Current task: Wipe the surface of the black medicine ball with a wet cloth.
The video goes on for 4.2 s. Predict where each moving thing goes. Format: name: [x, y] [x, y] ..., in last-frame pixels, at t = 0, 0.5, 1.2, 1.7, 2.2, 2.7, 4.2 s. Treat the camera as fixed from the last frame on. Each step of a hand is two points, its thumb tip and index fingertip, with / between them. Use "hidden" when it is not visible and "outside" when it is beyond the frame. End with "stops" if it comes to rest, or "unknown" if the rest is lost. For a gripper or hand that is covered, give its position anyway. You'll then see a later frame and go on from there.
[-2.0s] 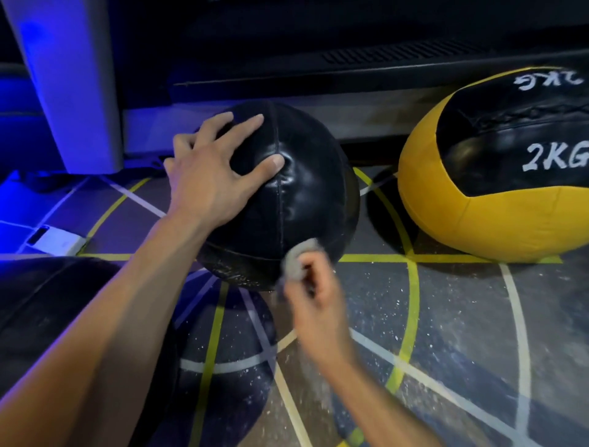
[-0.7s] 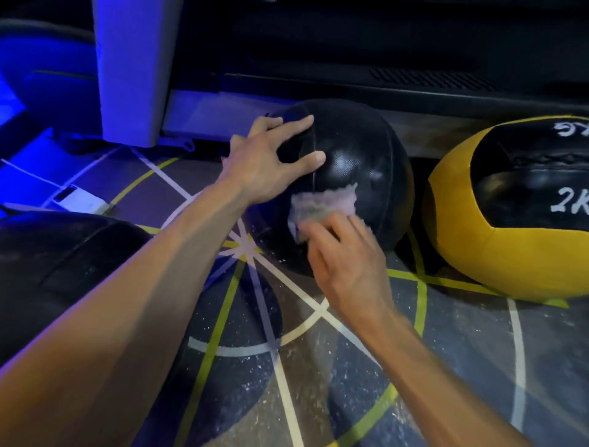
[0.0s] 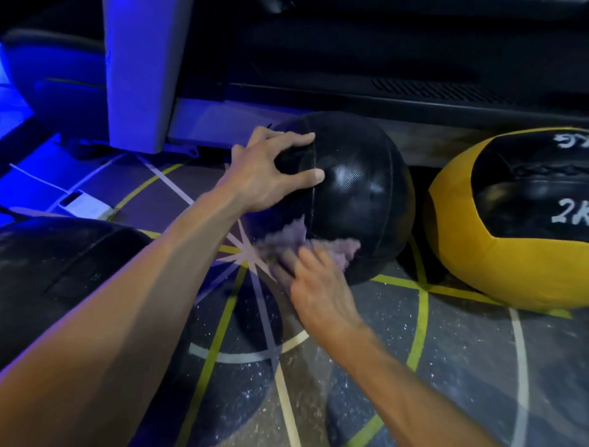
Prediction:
black 3 kg medicine ball: [329, 198] [292, 207] [254, 213] [266, 221] [267, 234] [294, 234] [299, 279]
crumpled grey wet cloth: [306, 247] [375, 330] [312, 278] [349, 256] [342, 304] [371, 298] [434, 257]
left hand: [322, 169]/[313, 132] [234, 188]/[236, 148] [240, 195]/[221, 151] [249, 207]/[236, 180] [232, 198]/[208, 170] [270, 259]/[248, 191] [270, 303]/[256, 250]
right hand: [288, 282]/[273, 262] [393, 314]/[387, 309] [327, 264]/[322, 257] [351, 254]/[345, 251] [356, 286]/[349, 283] [377, 291]/[370, 287] [463, 266]/[444, 251]

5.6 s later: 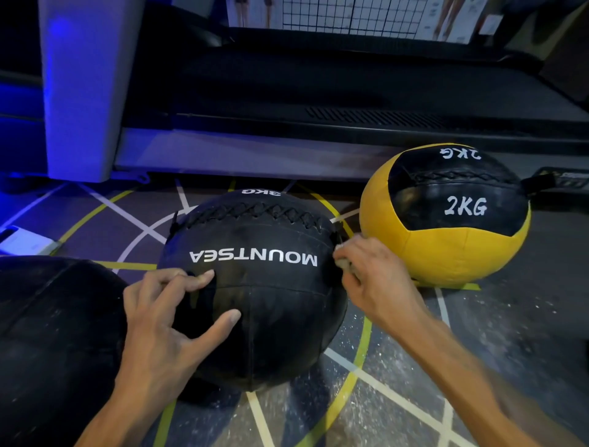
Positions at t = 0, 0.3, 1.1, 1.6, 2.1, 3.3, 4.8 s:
black 3 kg medicine ball: [253, 289] [255, 293] [263, 284] [259, 287] [257, 284] [259, 297] [263, 313]
crumpled grey wet cloth: [344, 259] [358, 258] [298, 295] [331, 267] [253, 333] [339, 250] [225, 277]
left hand: [235, 322]/[215, 280] [233, 329]/[214, 286] [212, 278]/[217, 251] [199, 273]/[214, 254] [169, 264]/[195, 244] [234, 320]/[206, 260] [242, 358]/[213, 303]
right hand: [347, 270]/[334, 259] [362, 259]/[354, 249] [291, 324]/[287, 297] [346, 272]/[345, 241] [246, 377]/[224, 379] [327, 266]/[327, 240] [243, 321]/[201, 297]

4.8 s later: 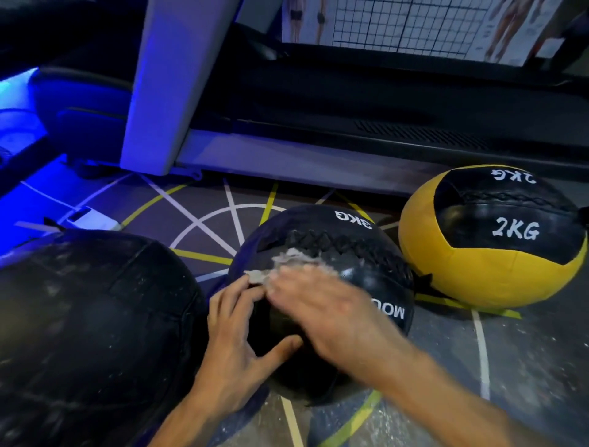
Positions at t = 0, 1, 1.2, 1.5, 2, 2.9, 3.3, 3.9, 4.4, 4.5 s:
black 3 kg medicine ball: [319, 302] [321, 342] [322, 343] [323, 342] [306, 304] [308, 261] [271, 230] [260, 225] [264, 227] [267, 227]
crumpled grey wet cloth: [290, 265] [290, 268] [343, 230] [311, 245] [400, 341] [389, 299] [359, 310] [282, 305] [292, 287] [279, 320]
left hand: [299, 340]/[276, 288] [280, 348]/[268, 348] [280, 345]/[268, 347] [272, 333]/[262, 334] [236, 249]/[249, 238] [340, 263]/[317, 207] [270, 196]/[255, 166] [261, 183]/[246, 156] [272, 187]/[257, 158] [275, 185]/[258, 155]
right hand: [302, 307]/[269, 280] [310, 259]/[292, 249] [353, 228]/[340, 224] [330, 241]/[313, 230] [406, 338]/[400, 354] [392, 304]/[383, 297] [365, 310]/[361, 301] [301, 309]/[290, 294] [295, 305]/[290, 290] [299, 322]/[292, 314]

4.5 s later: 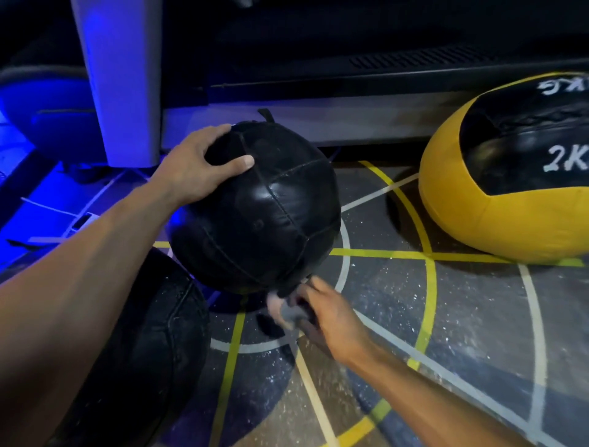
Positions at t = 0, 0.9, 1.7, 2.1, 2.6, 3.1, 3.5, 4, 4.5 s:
black 3 kg medicine ball: [254, 207] [279, 214] [332, 191] [333, 196] [335, 191] [336, 196] [341, 204] [309, 207] [337, 198]
crumpled grey wet cloth: [285, 310] [386, 252] [320, 228] [299, 154] [299, 260] [336, 295] [436, 238] [412, 236] [462, 197]
left hand: [252, 156]/[229, 122] [214, 192]/[199, 199] [271, 171]/[259, 152] [267, 169]/[263, 155] [237, 153]/[269, 156] [257, 167]/[271, 167] [275, 193]/[244, 170] [242, 200]/[232, 175] [283, 193]/[277, 161]
right hand: [308, 309]/[299, 302] [389, 255]/[392, 225] [324, 256]/[310, 239] [313, 179]/[300, 156] [312, 288]/[289, 275] [357, 311]/[331, 286] [446, 231]/[431, 220] [415, 231]/[399, 224] [471, 194]/[466, 182]

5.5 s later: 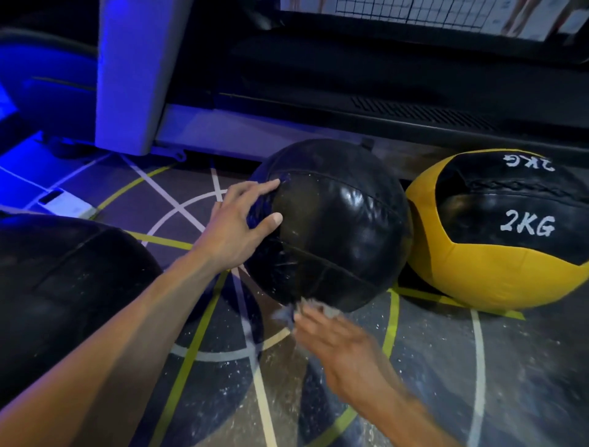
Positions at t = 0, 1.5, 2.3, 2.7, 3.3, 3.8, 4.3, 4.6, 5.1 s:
black 3 kg medicine ball: [327, 225] [340, 241] [343, 247] [346, 253] [346, 260] [339, 260] [334, 259] [329, 261] [327, 261]
crumpled grey wet cloth: [303, 314] [339, 176] [302, 300] [364, 180] [342, 192] [287, 222] [295, 201] [266, 276] [261, 224]
left hand: [279, 212]/[276, 180] [275, 228]/[290, 207] [260, 222]/[283, 217] [256, 240]/[283, 233] [268, 160]/[301, 185] [259, 160]/[295, 187] [253, 158]/[292, 185] [244, 154]/[289, 189] [236, 151]/[283, 194]
right hand: [323, 360]/[291, 329] [341, 201]/[324, 170] [304, 327]/[269, 311] [360, 214]/[342, 187] [354, 218]/[329, 189] [305, 220]/[283, 217] [322, 210]/[289, 216] [289, 301]/[258, 299] [284, 240]/[258, 240]

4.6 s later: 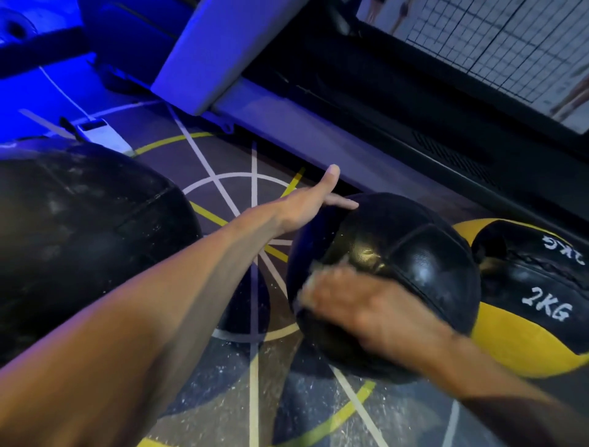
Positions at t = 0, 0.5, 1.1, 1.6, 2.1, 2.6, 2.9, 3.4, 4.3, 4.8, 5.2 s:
black 3 kg medicine ball: [383, 287] [381, 287] [381, 281] [374, 267] [370, 260] [379, 270] [393, 296] [384, 298] [364, 258] [371, 260] [373, 265]
crumpled grey wet cloth: [320, 281] [326, 231] [335, 249] [315, 311] [403, 370] [396, 369] [457, 383] [462, 383] [439, 239] [346, 287] [328, 282]
left hand: [338, 163]/[360, 207] [330, 158]/[352, 209] [345, 171]/[352, 202] [347, 218]/[331, 189] [334, 211]/[322, 186] [345, 225]/[331, 194] [342, 238]/[330, 223] [332, 236]/[320, 231] [343, 210]/[339, 182] [347, 215]/[345, 189] [328, 184]/[348, 193]
right hand: [339, 312]/[307, 300] [345, 254]/[317, 245] [342, 282]/[319, 265] [314, 358]/[290, 345] [414, 371]/[410, 351] [395, 361]/[409, 348] [463, 367]/[455, 360] [460, 359]/[450, 351] [436, 239]/[447, 220] [356, 290]/[344, 269] [347, 286]/[328, 276]

